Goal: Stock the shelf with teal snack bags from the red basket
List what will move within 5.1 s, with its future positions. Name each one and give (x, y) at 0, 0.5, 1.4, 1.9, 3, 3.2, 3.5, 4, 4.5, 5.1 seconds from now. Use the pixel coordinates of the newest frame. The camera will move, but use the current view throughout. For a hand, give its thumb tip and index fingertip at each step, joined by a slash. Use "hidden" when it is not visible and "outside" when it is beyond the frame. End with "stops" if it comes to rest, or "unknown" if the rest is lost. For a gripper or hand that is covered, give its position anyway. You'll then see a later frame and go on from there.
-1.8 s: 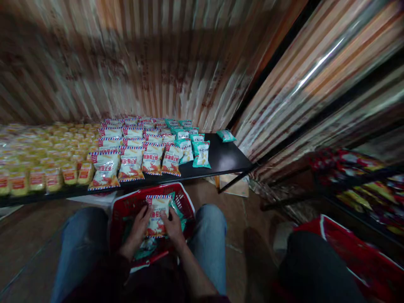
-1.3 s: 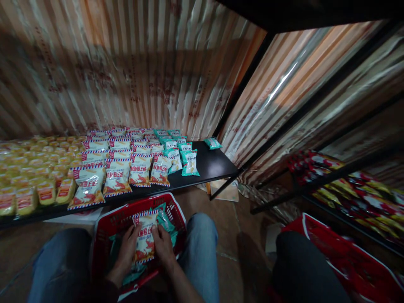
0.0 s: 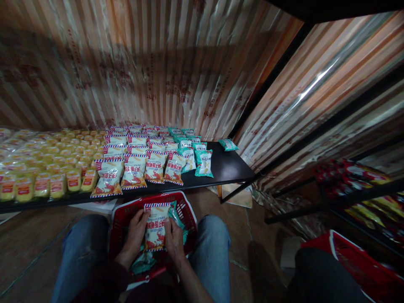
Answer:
white and orange snack bag with striped edges: (157, 227) (158, 225) (159, 220) (152, 228) (148, 227) (152, 226) (157, 225) (154, 224) (154, 217) (156, 211)
left hand: (152, 211)/(151, 213) (150, 205)/(151, 211) (153, 219)/(150, 217) (156, 224)/(155, 219) (153, 224)/(151, 217) (151, 224)/(150, 219) (146, 226)/(148, 223) unknown
right hand: (168, 219)/(162, 226) (171, 216)/(165, 225) (167, 221)/(165, 216) (165, 227)/(162, 221) (161, 231)/(160, 222) (158, 233)/(160, 220) (155, 238)/(164, 216) (157, 233)/(159, 218) (159, 225)/(159, 213) (163, 215)/(158, 209)

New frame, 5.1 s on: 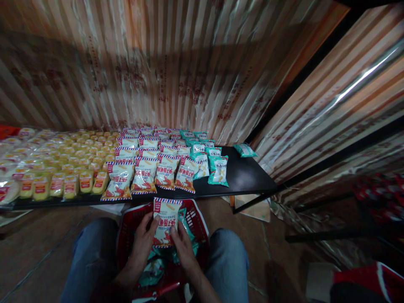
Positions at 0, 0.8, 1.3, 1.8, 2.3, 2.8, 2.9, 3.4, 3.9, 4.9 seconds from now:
white and orange snack bag with striped edges: (166, 222) (168, 214) (168, 209) (162, 203) (168, 186) (167, 182) stops
white and orange snack bag with striped edges: (186, 175) (186, 175) (186, 175) (186, 175) (186, 175) (186, 175) (189, 173) (187, 172) (187, 168) (188, 166)
left hand: (162, 217)/(159, 215) (164, 214)/(161, 208) (162, 208)/(161, 204) (155, 203)/(154, 199) (166, 207)/(169, 192) (169, 199)/(173, 188) stops
right hand: (174, 228)/(168, 219) (175, 214)/(171, 208) (175, 209)/(171, 204) (170, 211)/(172, 200) (174, 194)/(178, 183) (182, 191)/(183, 181) (189, 188)/(191, 180) (189, 186)/(193, 175) (186, 178)/(195, 169) (188, 175)/(194, 165)

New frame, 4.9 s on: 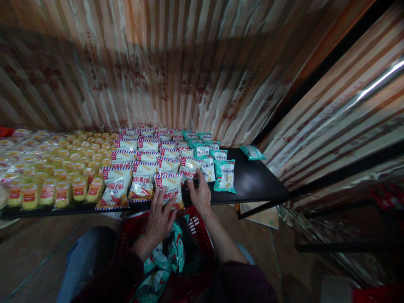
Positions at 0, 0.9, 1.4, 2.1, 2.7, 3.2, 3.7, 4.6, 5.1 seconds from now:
white and orange snack bag with striped edges: (169, 190) (169, 189) (170, 190) (172, 188) (182, 186) (185, 184) (188, 182) (190, 180) (192, 180)
white and orange snack bag with striped edges: (190, 171) (188, 172) (187, 171) (188, 169) (194, 164) stops
left hand: (172, 209)/(176, 197) (170, 209)/(176, 197) (170, 209)/(177, 197) (172, 209)/(180, 197) (180, 203)/(189, 191) (185, 202)/(192, 190) (190, 199)/(195, 187) (193, 196)/(197, 186) (193, 195)/(199, 185)
right hand: (190, 181)/(197, 170) (195, 184)/(194, 171) (191, 181)/(193, 170) (195, 182)/(195, 173) (201, 185)/(200, 178) (201, 184)/(200, 175) (205, 183)/(201, 175) (208, 177)/(212, 166) (209, 175)/(212, 165)

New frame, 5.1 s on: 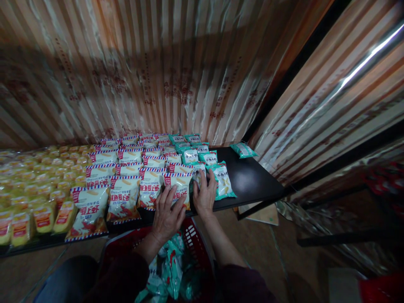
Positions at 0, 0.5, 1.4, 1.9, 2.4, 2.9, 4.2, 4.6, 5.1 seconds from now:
left hand: (181, 207)/(185, 196) (183, 207)/(186, 195) (180, 207)/(180, 190) (178, 206)/(182, 192) (179, 209)/(184, 193) (180, 208)/(180, 191) stops
right hand: (197, 182)/(199, 170) (193, 179)/(197, 169) (185, 193)/(190, 177) (186, 192)/(191, 176) (185, 201)/(191, 185) (185, 193)/(191, 177) (185, 187)/(192, 171) (182, 186)/(190, 170) (184, 200)/(189, 184)

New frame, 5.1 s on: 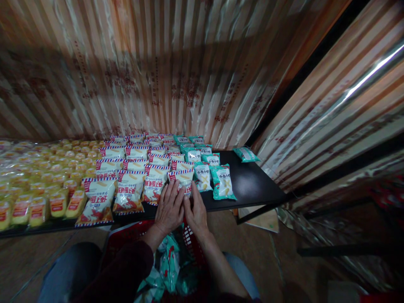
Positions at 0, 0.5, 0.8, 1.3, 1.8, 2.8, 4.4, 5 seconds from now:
teal snack bag: hidden hidden hidden hidden hidden hidden (158, 255) (158, 263)
left hand: (181, 203)/(186, 187) (181, 205)/(185, 190) (177, 207)/(185, 195) (177, 205)/(185, 191) (177, 202)/(185, 187) (166, 245)/(179, 230) (147, 278)/(152, 253) (151, 294)/(151, 265)
right hand: (187, 197)/(192, 183) (188, 203)/(194, 187) (190, 204)/(194, 189) (189, 197)/(194, 181) (185, 186)/(187, 173) (184, 233)/(181, 219) (164, 253)/(155, 255) (161, 268)/(160, 255)

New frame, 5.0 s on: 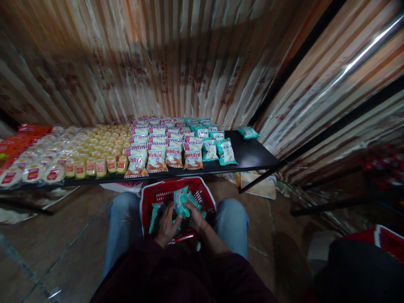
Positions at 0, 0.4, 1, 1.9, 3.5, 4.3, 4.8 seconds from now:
teal snack bag: (181, 203) (174, 208) (182, 218) (177, 218) (176, 218) (167, 215) (169, 214)
left hand: (179, 216)/(176, 204) (169, 210)/(171, 207) unknown
right hand: (184, 204)/(182, 200) (181, 211)/(180, 204) (184, 210)/(185, 206) (188, 205)/(185, 205) (182, 212)/(181, 217) (181, 213)/(179, 210) (178, 216)/(179, 210)

